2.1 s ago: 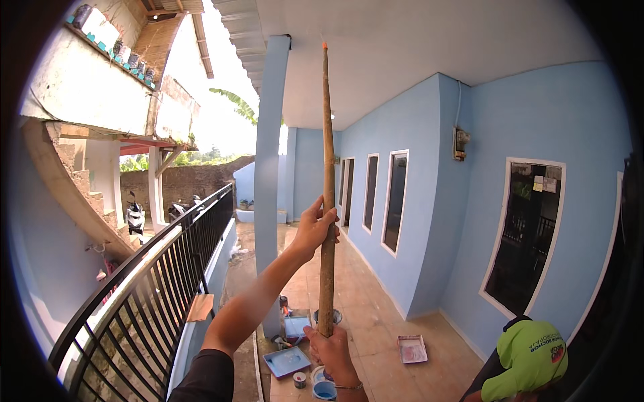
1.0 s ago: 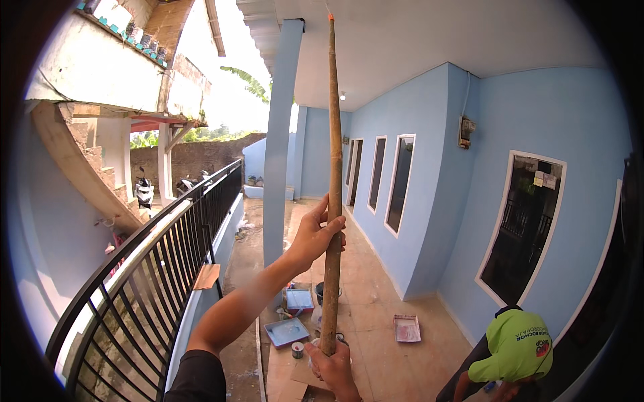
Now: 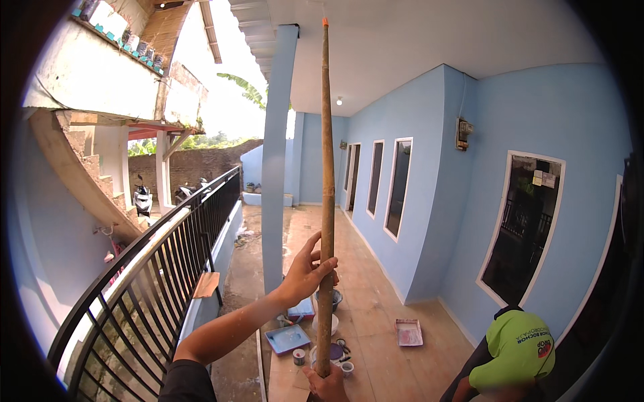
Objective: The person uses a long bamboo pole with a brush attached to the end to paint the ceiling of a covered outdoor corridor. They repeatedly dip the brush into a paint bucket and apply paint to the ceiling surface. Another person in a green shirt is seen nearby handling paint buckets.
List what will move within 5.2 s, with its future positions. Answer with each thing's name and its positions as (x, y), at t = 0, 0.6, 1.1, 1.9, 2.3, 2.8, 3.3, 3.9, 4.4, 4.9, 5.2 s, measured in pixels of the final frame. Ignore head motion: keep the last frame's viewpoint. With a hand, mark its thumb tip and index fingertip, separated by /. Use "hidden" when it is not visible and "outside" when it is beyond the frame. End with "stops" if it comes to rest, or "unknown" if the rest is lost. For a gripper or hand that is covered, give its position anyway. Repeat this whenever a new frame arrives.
long bamboo pole with paint roller: (328, 196) (300, 191) (280, 164) (292, 186) (285, 159) (283, 186) (276, 203) (269, 165) (316, 221) (403, 248) (411, 236)
left hand: (337, 262)/(322, 233) (308, 231)/(296, 204) (286, 178)/(285, 167) (299, 213)/(295, 192) (291, 169)/(289, 159) (288, 217)/(284, 192) (286, 241)/(281, 211) (275, 181)/(274, 164) (337, 329)/(319, 283) (428, 352)/(423, 323) (422, 278)/(416, 257)
right hand: (305, 368)/(312, 374) (280, 357)/(288, 363) (253, 284)/(261, 291) (265, 331)/(274, 340) (255, 260)/(261, 270) (251, 331)/(258, 341) (261, 369)/(272, 378) (245, 281)/(253, 293) outside outside outside

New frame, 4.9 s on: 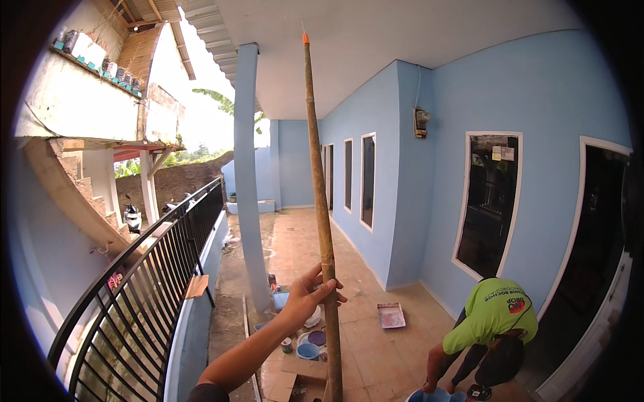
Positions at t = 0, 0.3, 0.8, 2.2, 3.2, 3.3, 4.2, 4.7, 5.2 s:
long bamboo pole with paint roller: (321, 211) (319, 199) (288, 178) (369, 300) outside outside (397, 387) outside outside
left hand: (335, 281)/(335, 262) (324, 226)/(326, 214) (291, 162)/(296, 165) (392, 396)/(391, 391) outside outside outside outside outside
right hand: outside (311, 373)/(315, 381) (272, 300)/(277, 308) outside unknown

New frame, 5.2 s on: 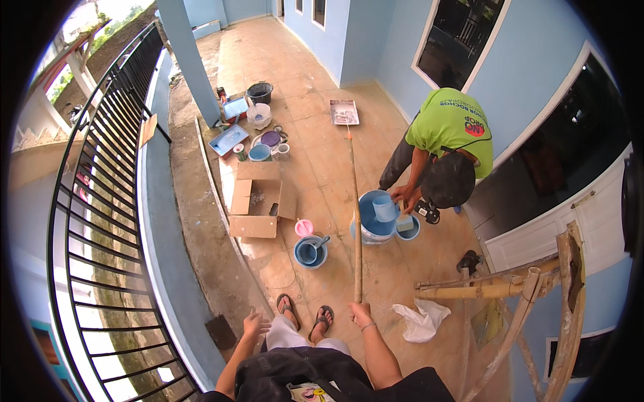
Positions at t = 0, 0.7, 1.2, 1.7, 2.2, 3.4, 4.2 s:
long bamboo pole with paint roller: (357, 216) (341, 196) (331, 194) (340, 216) (344, 217) (468, 116) (513, 73)
left hand: (260, 315)/(261, 314) (250, 270)/(253, 266) (245, 276)/(247, 270) (264, 276)/(266, 269) (287, 280)/(290, 272) (406, 324)/(407, 295) (435, 323)/(423, 312)
right hand: (349, 307)/(352, 311) (345, 296)/(348, 299) (337, 292)/(340, 295) (335, 303)/(338, 306) (342, 321)/(343, 323) (368, 368)/(368, 367) (365, 366)/(368, 368)

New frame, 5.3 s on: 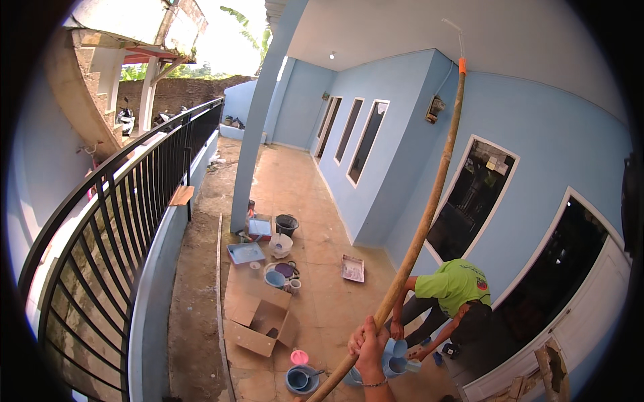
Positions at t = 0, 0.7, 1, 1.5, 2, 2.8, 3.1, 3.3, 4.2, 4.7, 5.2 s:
long bamboo pole with paint roller: (425, 229) (403, 198) (435, 179) (533, 270) hidden (556, 245) (448, 125) (441, 138) hidden (392, 76) (394, 72)
left hand: outside/(307, 399) outside outside outside unknown
right hand: (371, 316)/(365, 334) (386, 278)/(363, 288) (420, 266)/(390, 278) outside unknown

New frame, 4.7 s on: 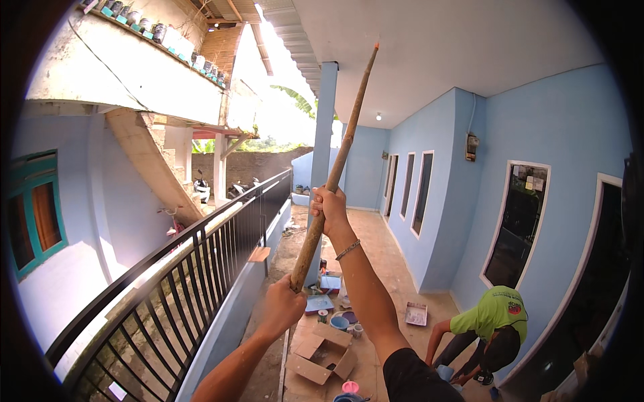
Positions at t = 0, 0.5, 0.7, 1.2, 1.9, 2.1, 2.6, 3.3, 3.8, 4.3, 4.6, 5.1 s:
long bamboo pole with paint roller: (337, 171) (340, 167) (334, 196) (313, 255) (338, 190) (348, 167) (345, 163) (313, 239) (301, 237) (335, 180) (346, 157) (337, 168)
left hand: (300, 292)/(296, 285) (306, 293)/(302, 286) (296, 360)/(290, 353) outside (311, 337)/(302, 323) (326, 281)/(321, 272) (324, 267)/(320, 259) outside outside (307, 309)/(301, 301) (326, 250)/(322, 243) (314, 277)/(309, 269)
right hand: (314, 187)/(322, 188) (317, 192)/(324, 192) (301, 249)/(311, 247) (255, 378)/(270, 376) (315, 216)/(323, 215) (331, 184)/(337, 186) (329, 183)/(335, 183) (263, 346)/(274, 344) (252, 327)/(265, 325) (313, 210)/(320, 209) (330, 173)/(336, 174) (319, 193)/(326, 192)

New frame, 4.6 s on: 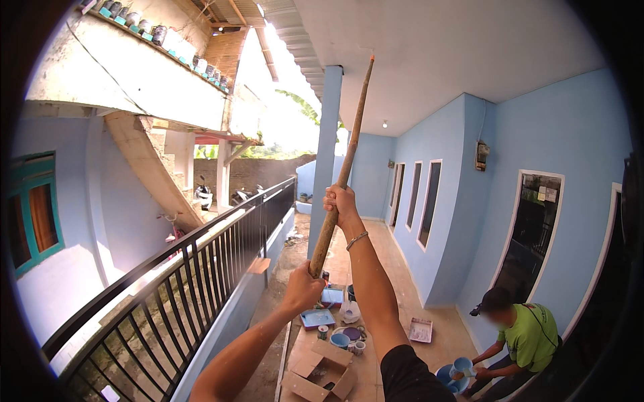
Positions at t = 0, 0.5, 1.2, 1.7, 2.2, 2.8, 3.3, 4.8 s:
long bamboo pole with paint roller: (346, 169) (336, 182) (343, 359) outside outside (414, 386) outside (437, 313)
left hand: (320, 280)/(316, 271) (305, 311)/(301, 300) outside unknown
right hand: (328, 187)/(334, 188) (314, 212)/(322, 211) outside outside outside (402, 392)/(403, 395) outside (424, 361)/(414, 363)

